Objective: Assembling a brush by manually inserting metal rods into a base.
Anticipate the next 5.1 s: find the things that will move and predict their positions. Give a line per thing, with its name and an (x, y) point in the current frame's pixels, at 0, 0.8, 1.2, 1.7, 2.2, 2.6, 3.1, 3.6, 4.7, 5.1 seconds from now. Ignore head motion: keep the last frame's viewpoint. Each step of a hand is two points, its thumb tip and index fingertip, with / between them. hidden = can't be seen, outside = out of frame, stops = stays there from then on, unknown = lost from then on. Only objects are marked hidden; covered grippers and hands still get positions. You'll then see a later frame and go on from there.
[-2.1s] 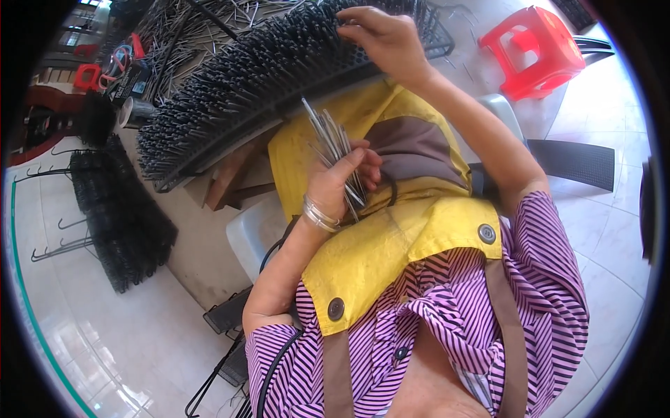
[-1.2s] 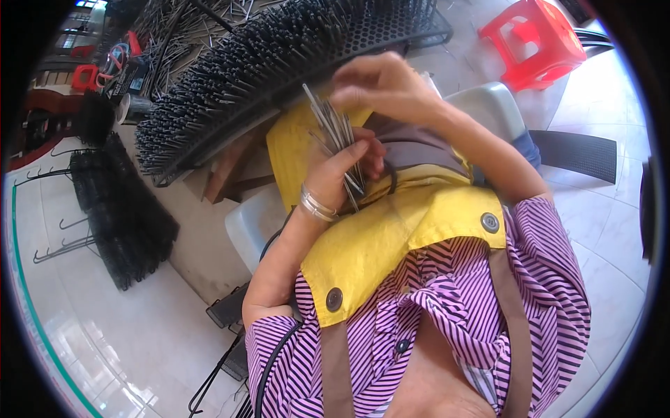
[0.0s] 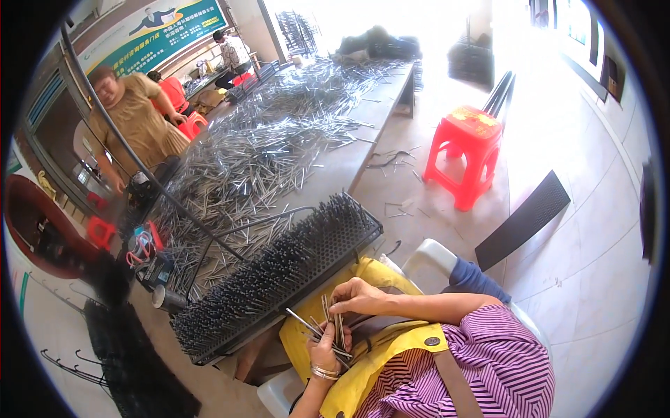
small bunch of thin metal rods: hidden (342, 301) (342, 283) (329, 252) (334, 238) (324, 246) hidden hidden hidden hidden
right hand: (331, 310)/(332, 309) (341, 284)/(339, 287) (348, 265)/(345, 265) (343, 231)/(342, 229) (346, 220)/(343, 218) (333, 227)/(329, 223) (313, 247)/(311, 242) (304, 248)/(306, 245) (347, 215)/(343, 216) (325, 220)/(321, 215)

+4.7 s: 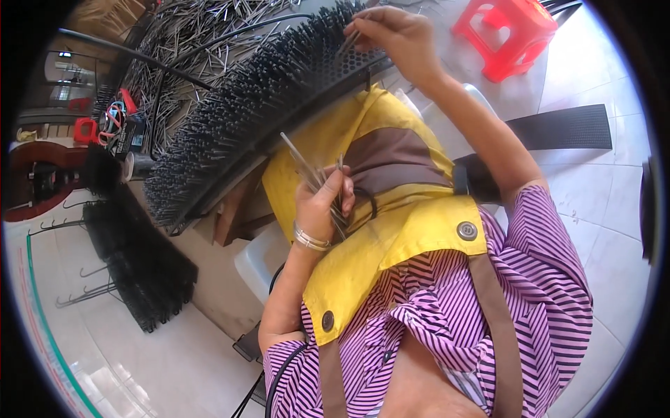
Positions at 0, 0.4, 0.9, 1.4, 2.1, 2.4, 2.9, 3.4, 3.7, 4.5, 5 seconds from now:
bundle of thin metal rods: (321, 186) (314, 187) (317, 185) (319, 184) (319, 168) (340, 172) (330, 181) (315, 161) (332, 173) (331, 182) (330, 181)
left hand: (339, 173)/(347, 169) (323, 168)/(335, 166) unknown
right hand: (359, 20)/(353, 23) (325, 28)/(320, 23) (308, 41)/(303, 33) (296, 57)/(301, 45) (341, 47)/(339, 52) (329, 19)/(330, 22) (279, 55)/(281, 50) (303, 101)/(319, 96) (341, 141)/(344, 142) (324, 23)/(323, 22) (306, 31)/(305, 29)

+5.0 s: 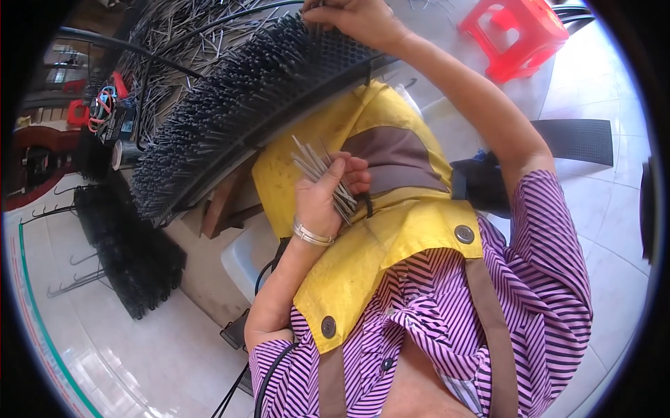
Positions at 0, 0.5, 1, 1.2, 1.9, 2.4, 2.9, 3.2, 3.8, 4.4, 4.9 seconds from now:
small bunch of thin metal rods: hidden hidden hidden hidden (354, 123) (373, 20) hidden hidden hidden hidden hidden
right hand: (307, 16)/(306, 13) (303, 25)/(301, 18) (324, 103)/(325, 83) (331, 163)/(330, 157) (355, 92)/(359, 93) (394, 3)/(394, 2) (388, 5)/outside (379, 10)/(381, 0) (369, 13)/(368, 5) (371, 9)/(370, 2) (363, 11)/(361, 3)

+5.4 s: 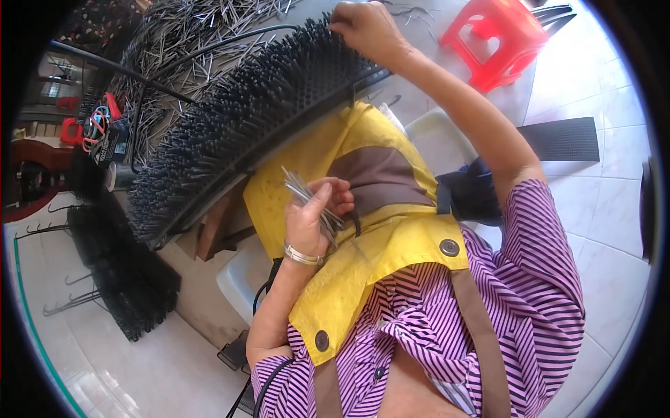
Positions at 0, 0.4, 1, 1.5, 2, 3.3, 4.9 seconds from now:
bundle of thin metal rods: (312, 201) (318, 198) (329, 192) (318, 201) stops
left hand: (324, 186)/(335, 180) (329, 188)/(343, 178) (336, 188)/(351, 177) (326, 186)/(336, 176) stops
right hand: (330, 22)/(339, 19) (323, 38)/(333, 28) (323, 169)/(330, 172) (403, 22)/(395, 23) (379, 20)/(379, 18) (340, 21)/(348, 18) (333, 22)/(340, 13)

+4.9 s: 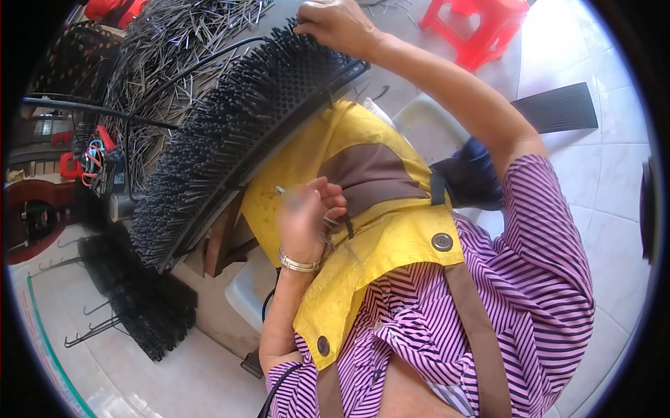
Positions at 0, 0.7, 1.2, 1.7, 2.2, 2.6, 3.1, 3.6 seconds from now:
bundle of thin metal rods: (307, 209) (312, 203) (333, 206) (333, 193) (307, 186) stops
left hand: (314, 193)/(323, 180) (321, 187)/(335, 171) (335, 187)/(351, 175) (323, 187)/(330, 176) (314, 188)/(320, 177) stops
right hand: (297, 28)/(303, 17) (312, 78)/(320, 66) (315, 174)/(320, 176) (331, 155)/(333, 160) (370, 14)/(367, 15) (352, 22)/(350, 16) (322, 24)/(331, 22) (330, 27)/(338, 23)

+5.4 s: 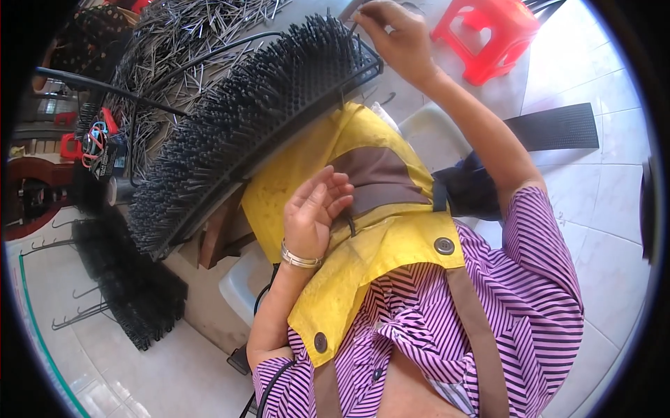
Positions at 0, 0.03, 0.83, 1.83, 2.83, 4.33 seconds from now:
left hand: (320, 188)/(329, 171) (316, 187)/(329, 171) (305, 181)/(325, 165) (519, 289)/(521, 269) (484, 327)/(497, 325) (481, 322)/(496, 324)
right hand: (359, 19)/(364, 13) (360, 18)/(367, 15) (342, 21)/(342, 18) (355, 36)/(366, 25) (478, 66)/(479, 72) (470, 110)/(469, 115)

